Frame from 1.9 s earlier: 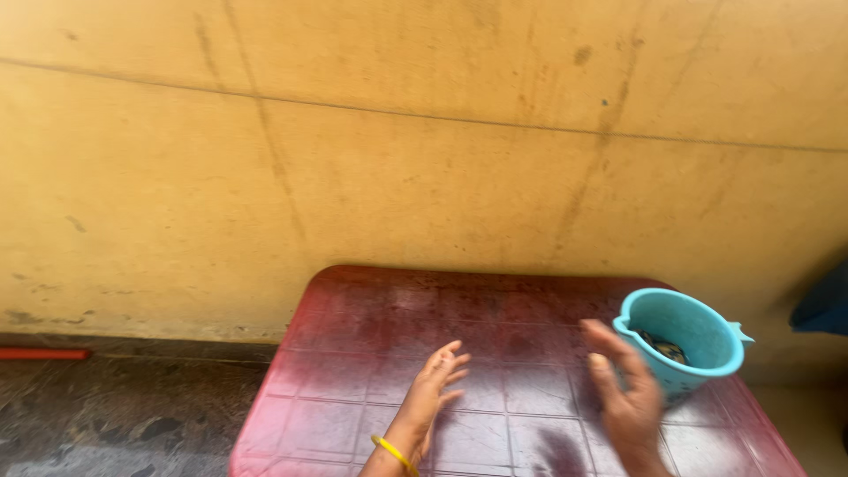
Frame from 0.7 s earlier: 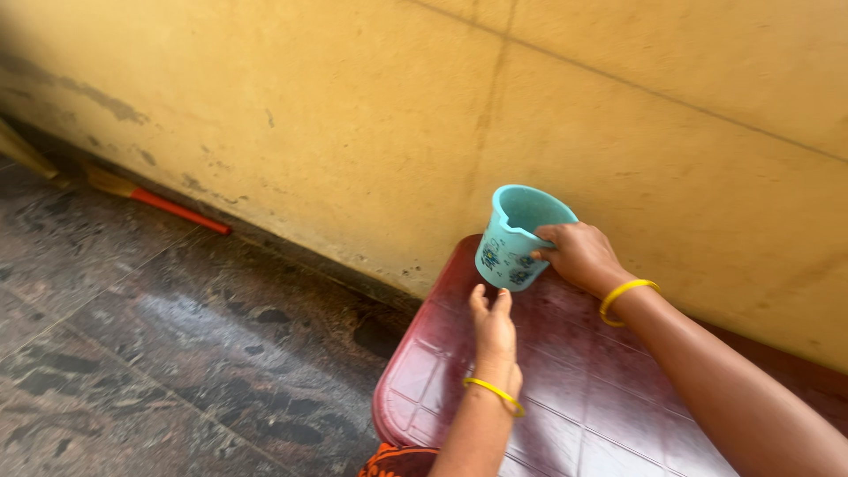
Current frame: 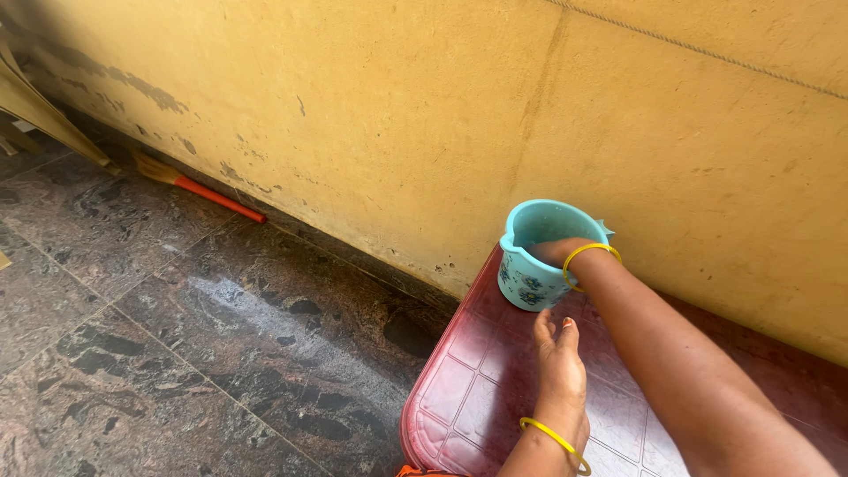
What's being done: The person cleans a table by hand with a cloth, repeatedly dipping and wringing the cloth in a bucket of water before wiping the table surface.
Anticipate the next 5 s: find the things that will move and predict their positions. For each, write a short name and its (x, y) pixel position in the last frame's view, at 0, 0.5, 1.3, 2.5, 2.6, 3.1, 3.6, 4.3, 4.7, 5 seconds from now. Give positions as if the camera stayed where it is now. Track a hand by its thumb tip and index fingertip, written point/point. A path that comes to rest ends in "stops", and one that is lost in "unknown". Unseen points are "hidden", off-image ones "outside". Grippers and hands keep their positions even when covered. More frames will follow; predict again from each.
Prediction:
yellow and black patterned cloth: hidden (590, 215) (631, 216) (684, 328) (796, 365) outside outside outside (565, 356) (453, 336)
left hand: (569, 325)/(549, 311) (529, 291)/(542, 277) (527, 285)/(539, 268) (561, 318)/(555, 306) (564, 325)/(555, 309) (577, 336)/(564, 311) (619, 440)/(616, 404) outside (534, 349)/(533, 346) (481, 385)/(471, 372)
right hand: (524, 255)/(529, 246) (598, 208)/(590, 197) (641, 207)/(635, 193) (712, 368)/(690, 330) (819, 399)/(806, 356) outside outside outside outside outside

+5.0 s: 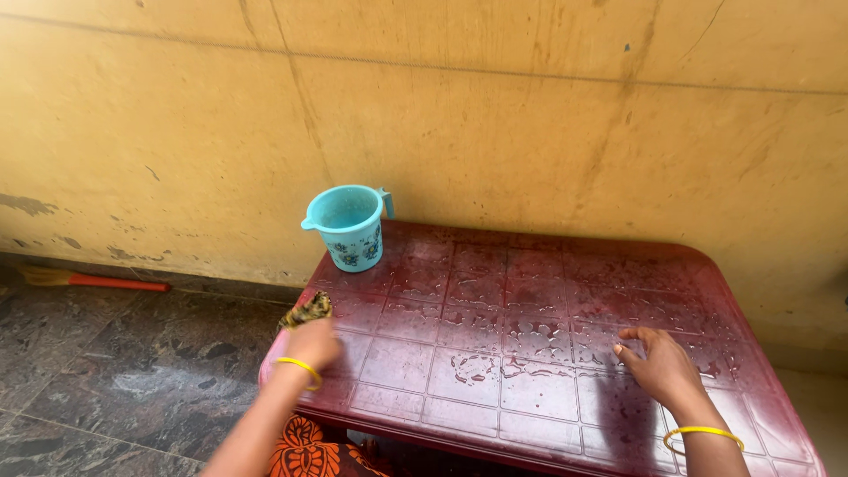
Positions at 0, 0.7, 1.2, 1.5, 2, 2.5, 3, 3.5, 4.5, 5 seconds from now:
light blue plastic mug: (348, 228) (348, 228) (348, 228) (348, 228) (348, 228) (350, 231) (325, 225) (328, 238) (487, 295) (470, 297)
yellow and black patterned cloth: (307, 313) (554, 337) (569, 314) (789, 417) (490, 351) (550, 293) (408, 263) (383, 363) (529, 252) (507, 265)
left hand: (334, 340)/(327, 335) (484, 312)/(483, 286) (365, 292)/(360, 273) (342, 282)/(336, 264) (351, 265)/(315, 226) (357, 258)/(348, 242) (323, 241)/(315, 234) (320, 253)/(315, 241) (467, 317)/(465, 309) (437, 289)/(449, 283)
right hand: (617, 350)/(628, 336) (597, 328)/(601, 317) (593, 325)/(583, 317) (776, 425)/(799, 428) (481, 394)/(477, 383) (570, 291)/(581, 270) (399, 279)/(398, 260) (400, 415)/(400, 408) (557, 254)/(559, 242) (488, 316)/(499, 319)

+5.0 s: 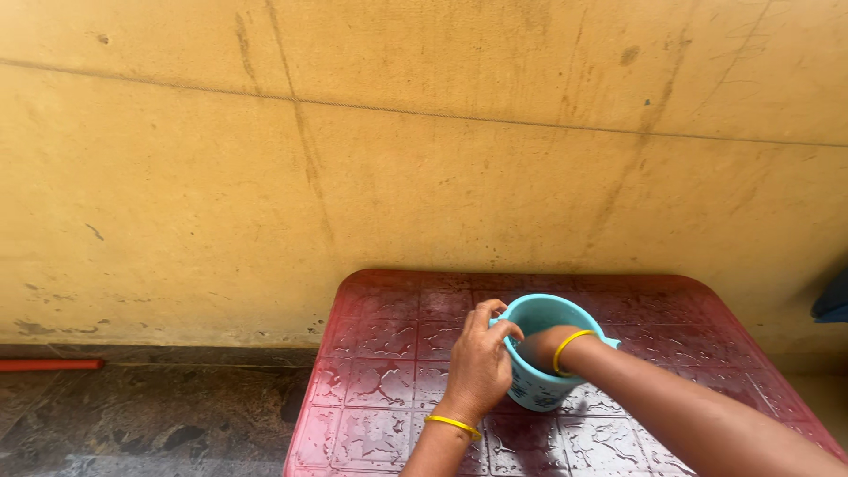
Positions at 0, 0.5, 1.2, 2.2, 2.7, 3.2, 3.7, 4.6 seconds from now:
yellow and black patterned cloth: (559, 309) (538, 323) (559, 312) (551, 314) (543, 304) (542, 308) (551, 318) (661, 331)
left hand: (500, 345)/(516, 337) (518, 335)/(517, 301) (543, 329)/(514, 281) (539, 333)/(532, 267) (538, 318)/(534, 280) (534, 321)/(540, 299) (539, 317)/(545, 308) (488, 324)/(476, 324)
right hand: (523, 358)/(531, 360) (556, 321)/(548, 310) (580, 296)/(557, 275) (570, 314)/(548, 290) (551, 305)/(548, 282) (544, 287)/(552, 293) (547, 287)/(541, 320) (688, 339)/(686, 333)

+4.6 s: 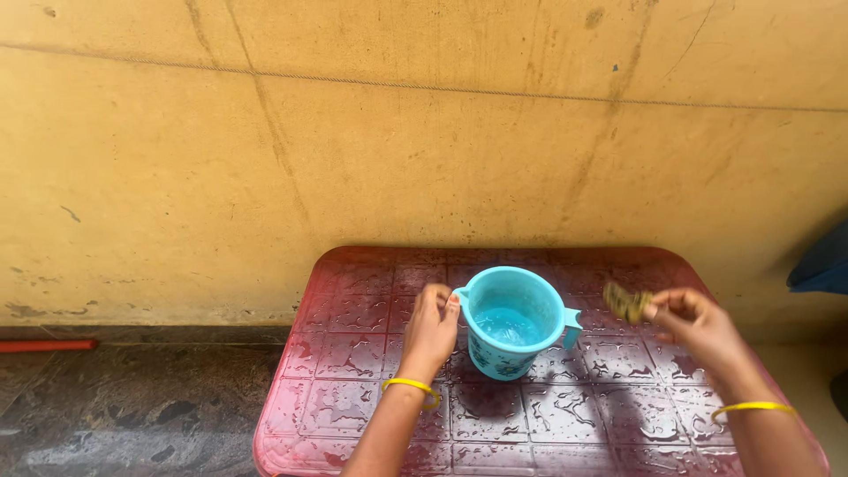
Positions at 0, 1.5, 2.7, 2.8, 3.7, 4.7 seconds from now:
light blue plastic mug: (511, 322) (346, 245) stops
yellow and black patterned cloth: (628, 303) (603, 339) (520, 343) (527, 338) (501, 369) (337, 325)
left hand: (455, 299)/(445, 299) (318, 250)/(315, 248) (476, 366)/(475, 360) (471, 362)/(469, 358) (470, 342)/(476, 340) (330, 353)/(333, 318)
right hand: (654, 312)/(654, 306) (607, 338)/(607, 332) (556, 344)/(550, 343) (571, 332)/(565, 331) (520, 375)/(524, 364) (581, 344)/(579, 336)

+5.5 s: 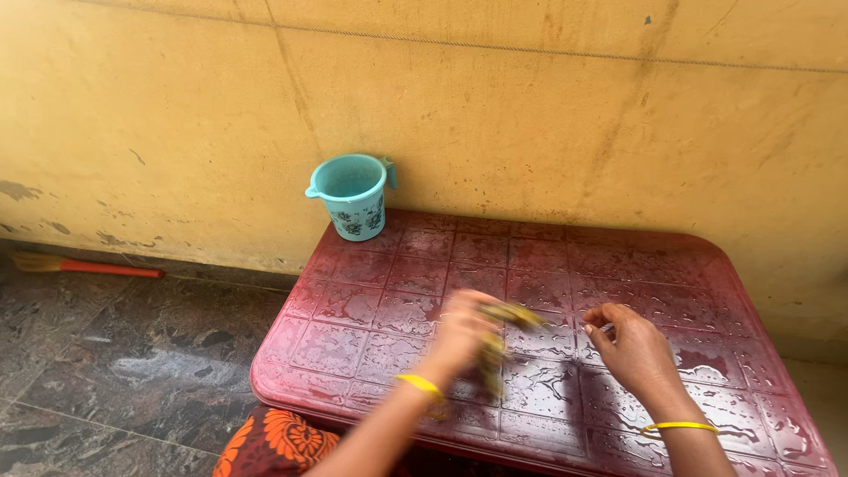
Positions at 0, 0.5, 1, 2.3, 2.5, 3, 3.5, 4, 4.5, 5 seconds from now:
yellow and black patterned cloth: (497, 335) (377, 293) (547, 323) (759, 365) (756, 405) (464, 334) (700, 363) (415, 318) (537, 352) (736, 410)
left hand: (485, 326)/(491, 305) (431, 292)/(407, 276) (450, 309)/(444, 274) (419, 321)/(419, 285) (417, 323)/(417, 286) (417, 312)/(417, 291) (413, 307)/(413, 284) (368, 263)/(357, 237) (373, 274)/(366, 245) (376, 275)/(370, 245)
right hand: (588, 330)/(590, 322) (592, 330)/(594, 322) (568, 327)/(574, 318) (765, 393)/(791, 376) (735, 451)/(779, 433) (458, 318)/(454, 311) (752, 357)/(750, 352) (388, 327)/(369, 309) (541, 356)/(532, 353) (747, 456)/(764, 423)

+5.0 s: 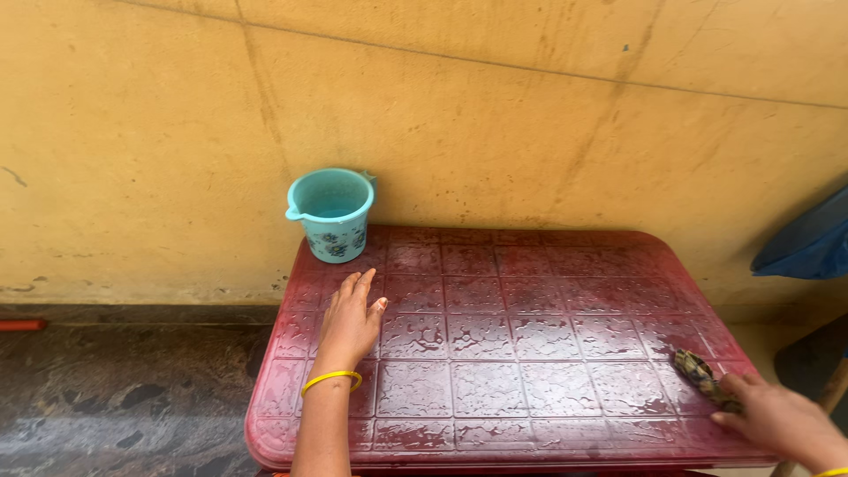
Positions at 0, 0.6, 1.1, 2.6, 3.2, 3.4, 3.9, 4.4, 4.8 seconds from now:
light blue plastic mug: (333, 213) (333, 213) (333, 213) (333, 213) (333, 213) (333, 213) (332, 219) (480, 304) (505, 335)
yellow and black patterned cloth: (702, 379) (400, 388) (663, 317) (710, 383) (459, 194) (354, 154) (401, 214) (453, 281) (499, 341)
left hand: (382, 302)/(369, 269) (365, 305)/(350, 271) (367, 302)/(354, 272) (362, 288)/(352, 263) (354, 279)/(343, 258) (342, 277)/(327, 258) (328, 274)/(314, 254) (337, 272)/(328, 252) (376, 274)/(374, 254)
right hand: (718, 415)/(723, 386) (402, 385)/(395, 375) (695, 305)/(697, 310) (750, 392)/(735, 389) (496, 189)/(495, 178) (379, 161)/(382, 149) (348, 224)/(346, 220) (501, 319)/(499, 318) (512, 374)/(519, 362)

